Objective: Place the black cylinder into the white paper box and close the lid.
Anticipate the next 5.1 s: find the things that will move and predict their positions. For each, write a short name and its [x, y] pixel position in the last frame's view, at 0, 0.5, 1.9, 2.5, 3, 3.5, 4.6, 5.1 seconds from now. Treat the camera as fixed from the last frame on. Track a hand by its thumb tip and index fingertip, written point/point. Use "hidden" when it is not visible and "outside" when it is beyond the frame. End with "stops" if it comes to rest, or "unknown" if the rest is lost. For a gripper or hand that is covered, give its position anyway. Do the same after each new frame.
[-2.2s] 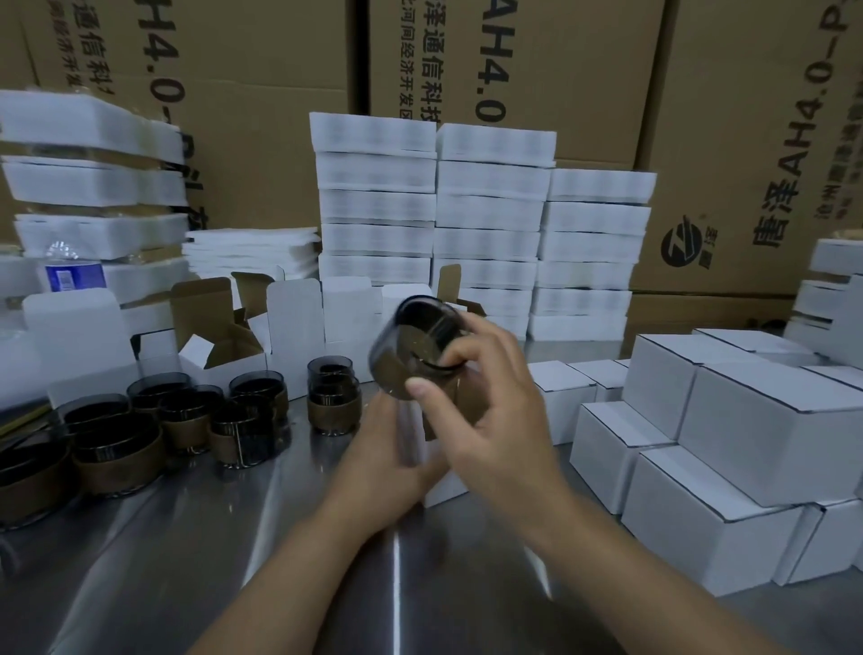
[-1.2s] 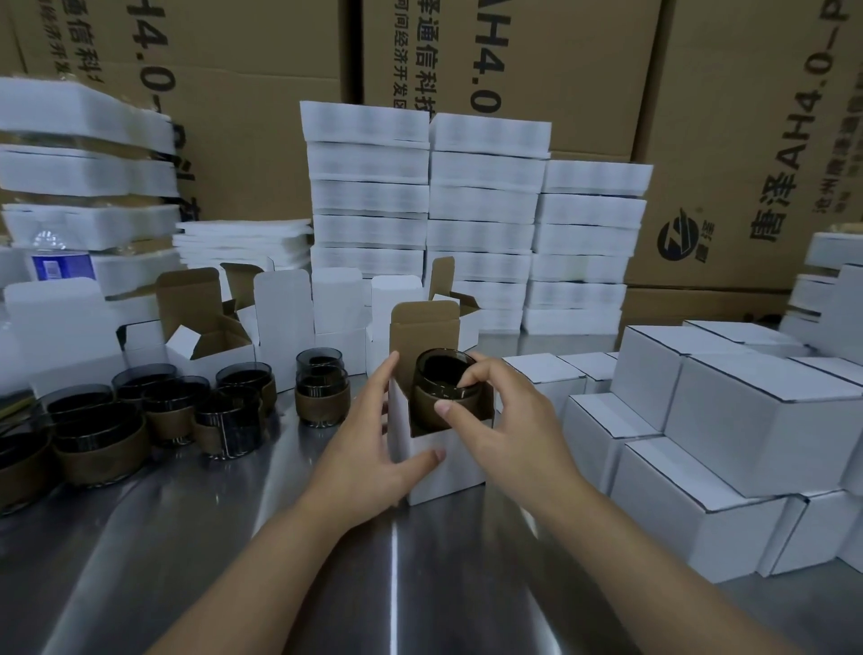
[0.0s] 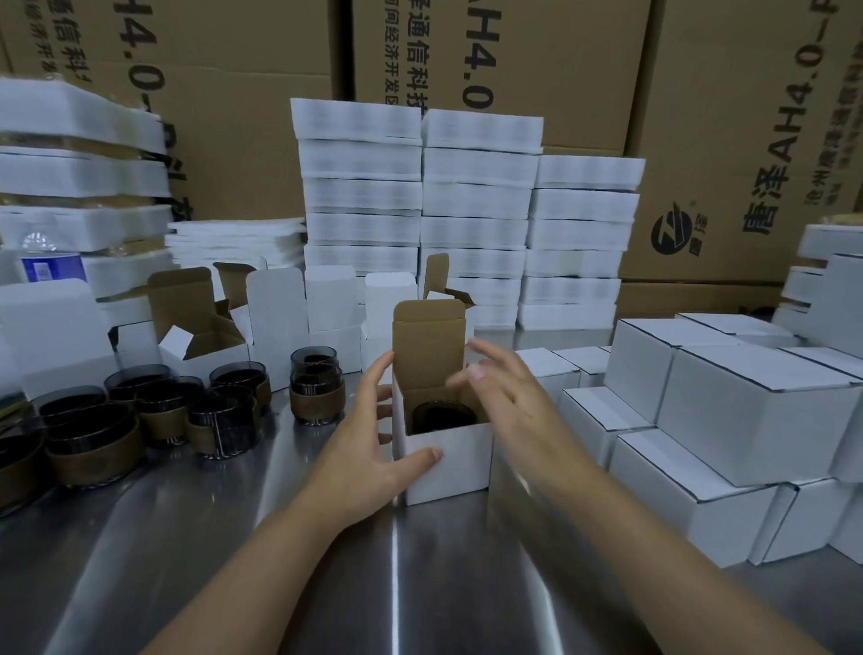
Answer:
white paper box: [442, 446] [441, 446] [438, 462] [437, 463] [438, 466] stops
left hand: [446, 449]/[393, 344] [391, 391]/[400, 383] [422, 417]/[430, 395] [417, 415]/[422, 402] [411, 424]/[431, 418] [438, 479]/[432, 415] [435, 499]/[408, 378] [428, 500]/[410, 386]
right hand: [466, 363]/[440, 387] [473, 389]/[471, 407] [436, 411]/[437, 389] [441, 407]/[441, 405] [442, 417]/[437, 414] [434, 477]/[430, 400] [438, 428]/[403, 399] [441, 434]/[404, 414]

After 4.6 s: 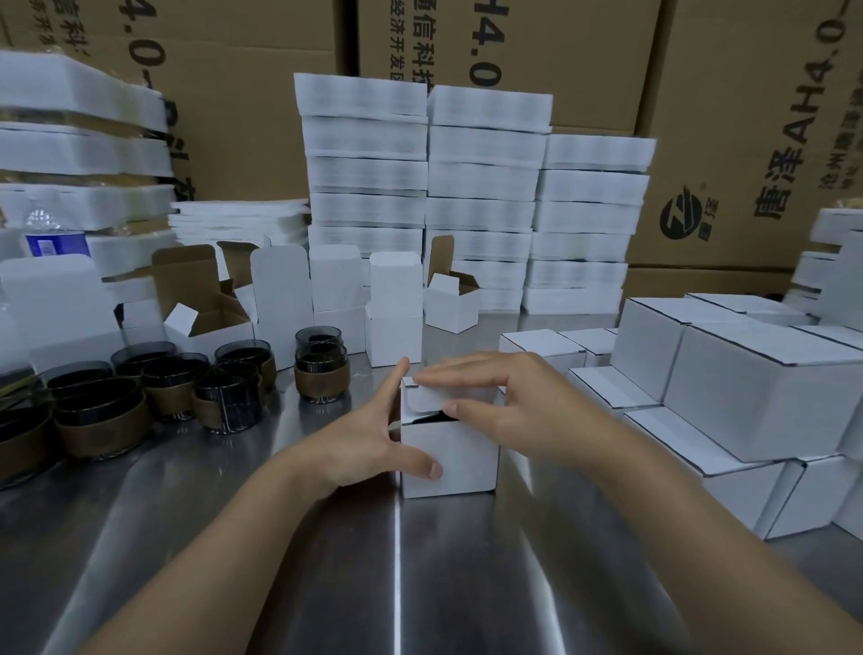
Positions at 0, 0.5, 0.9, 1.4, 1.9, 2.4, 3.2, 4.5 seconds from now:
white paper box: [449, 443] [449, 443] [447, 440] [445, 439] [448, 437] [449, 435] [434, 405] [527, 375]
left hand: [439, 474]/[413, 356] [432, 475]/[415, 365] [438, 467]/[416, 360] [448, 461]/[412, 355] [429, 393]/[433, 386] [440, 402]/[429, 370] [385, 354]/[407, 379] [426, 416]/[433, 418]
right hand: [444, 403]/[408, 373] [447, 409]/[410, 388] [446, 404]/[406, 392] [441, 437]/[398, 402] [451, 398]/[450, 353] [461, 405]/[448, 361] [429, 411]/[408, 382] [466, 299]/[477, 289]

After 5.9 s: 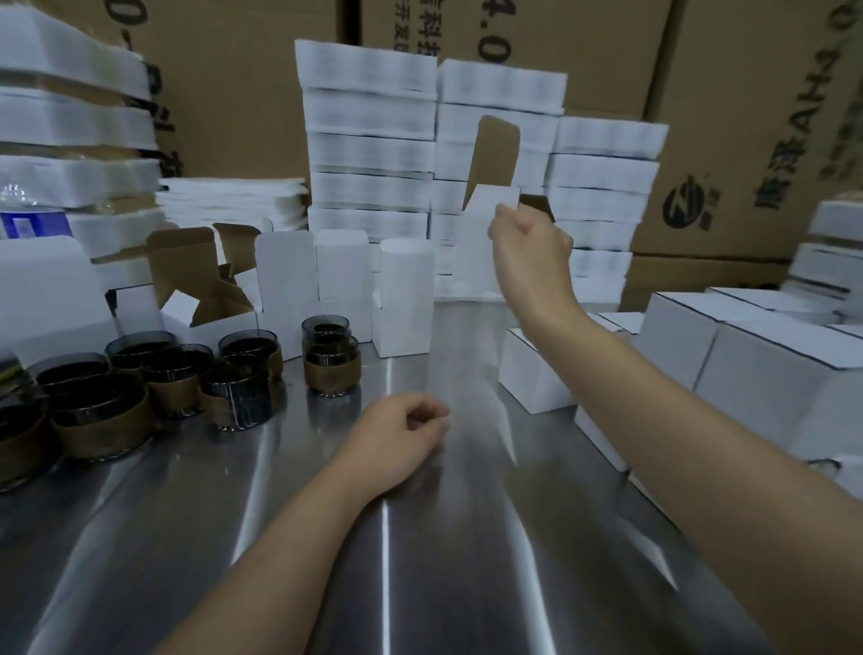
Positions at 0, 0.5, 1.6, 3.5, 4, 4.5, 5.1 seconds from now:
black glass cylinder with brown sleeve: [236, 396] [236, 396] [236, 396] [240, 417] [263, 409] [455, 301] [478, 332]
white paper box: [488, 240] [468, 356] [466, 397] hidden hidden [446, 419] [463, 408]
left hand: [446, 417]/[452, 408] [481, 440]/[423, 318] [451, 411]/[398, 321] unknown
right hand: [499, 225]/[479, 231] [464, 398]/[456, 341] [497, 387]/[484, 345] [258, 429]/[277, 422] [229, 452]/[277, 395] [423, 328]/[484, 283] [464, 364]/[484, 332]

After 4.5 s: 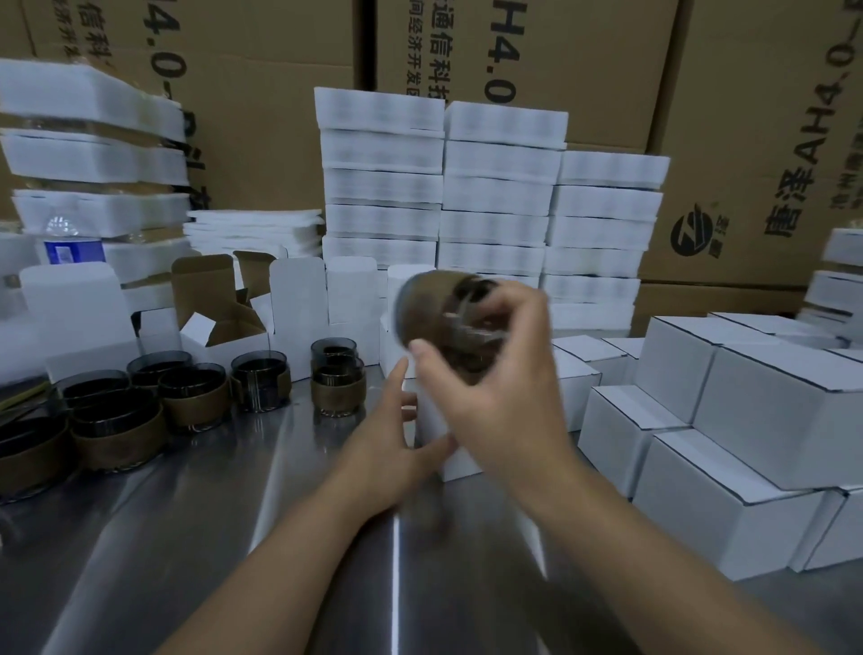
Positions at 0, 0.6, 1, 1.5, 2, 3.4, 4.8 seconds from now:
black glass cylinder with brown sleeve: [449, 321] [478, 354] [465, 358] [474, 380] [468, 400] hidden hidden
white paper box: [445, 439] [459, 428] [461, 429] [462, 429] [469, 425] [447, 437] [448, 443]
left hand: [452, 426]/[401, 349] [457, 433]/[403, 350] [455, 434]/[408, 347] [460, 441]/[407, 349] [451, 421]/[413, 352] [430, 404]/[429, 359] [443, 452]/[439, 399]
right hand: [416, 346]/[475, 304] [461, 383]/[480, 353] [448, 392]/[469, 368] [451, 400]/[487, 398] [499, 358]/[490, 337] [459, 394]/[453, 364] [450, 453]/[456, 404]

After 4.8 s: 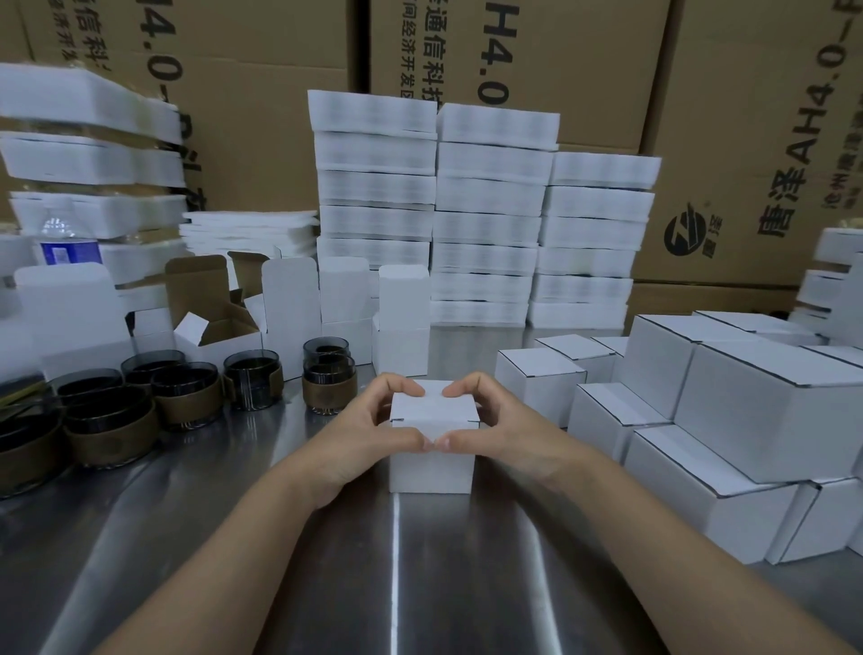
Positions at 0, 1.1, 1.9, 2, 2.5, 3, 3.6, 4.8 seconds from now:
white paper box: [433, 439] [437, 433] [439, 437] [441, 437] [441, 438] [441, 437] [440, 437] [458, 391]
left hand: [428, 448]/[425, 396] [442, 441]/[433, 384] [424, 397]/[435, 369] [425, 402]/[436, 370] [422, 375]/[437, 376] [417, 402]/[434, 377] [415, 409]/[438, 393] [437, 453]/[413, 369]
right hand: [435, 448]/[441, 401] [440, 431]/[442, 389] [446, 416]/[436, 380] [447, 415]/[436, 383] [445, 387]/[433, 381] [441, 403]/[431, 384] [441, 406]/[425, 398] [475, 408]/[453, 380]

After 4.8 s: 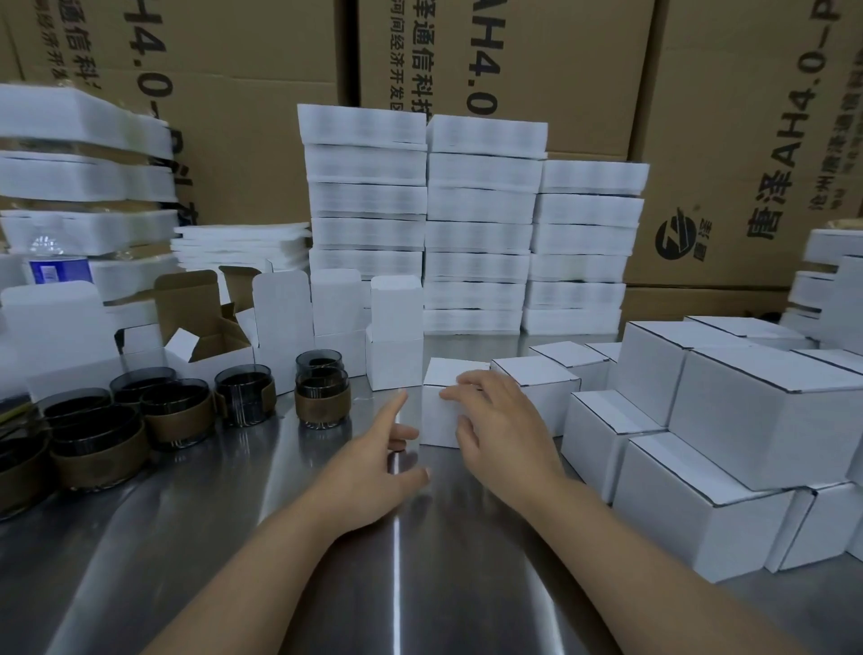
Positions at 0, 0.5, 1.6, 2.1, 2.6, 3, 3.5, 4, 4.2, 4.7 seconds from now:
white paper box: [452, 402] [460, 384] [436, 393] [436, 393] [436, 393] [436, 393] hidden hidden hidden hidden
white paper box: [395, 344] [395, 344] [395, 344] [390, 342] [396, 322] [436, 418] [428, 446] [430, 457] [431, 457] [437, 448]
black glass cylinder with brown sleeve: [322, 398] [322, 398] [322, 398] [322, 398] [322, 398] [322, 398] [322, 398] [328, 410] [326, 410] [413, 325]
left hand: [432, 465]/[406, 381] [429, 466]/[410, 387] [435, 461]/[421, 388] [433, 462]/[419, 392] [429, 459]/[419, 393] [366, 414]/[359, 395] [353, 420]/[312, 361] [359, 412]/[336, 399] [356, 403]/[331, 402] [420, 319]/[406, 330]
right hand: [469, 419]/[447, 391] [466, 416]/[475, 369] [390, 340]/[403, 275] [357, 321]/[375, 271] [389, 296]/[435, 248] [411, 379]/[487, 307] [435, 419]/[441, 392] [433, 430]/[460, 391] [424, 434]/[473, 387] [426, 424]/[474, 375]

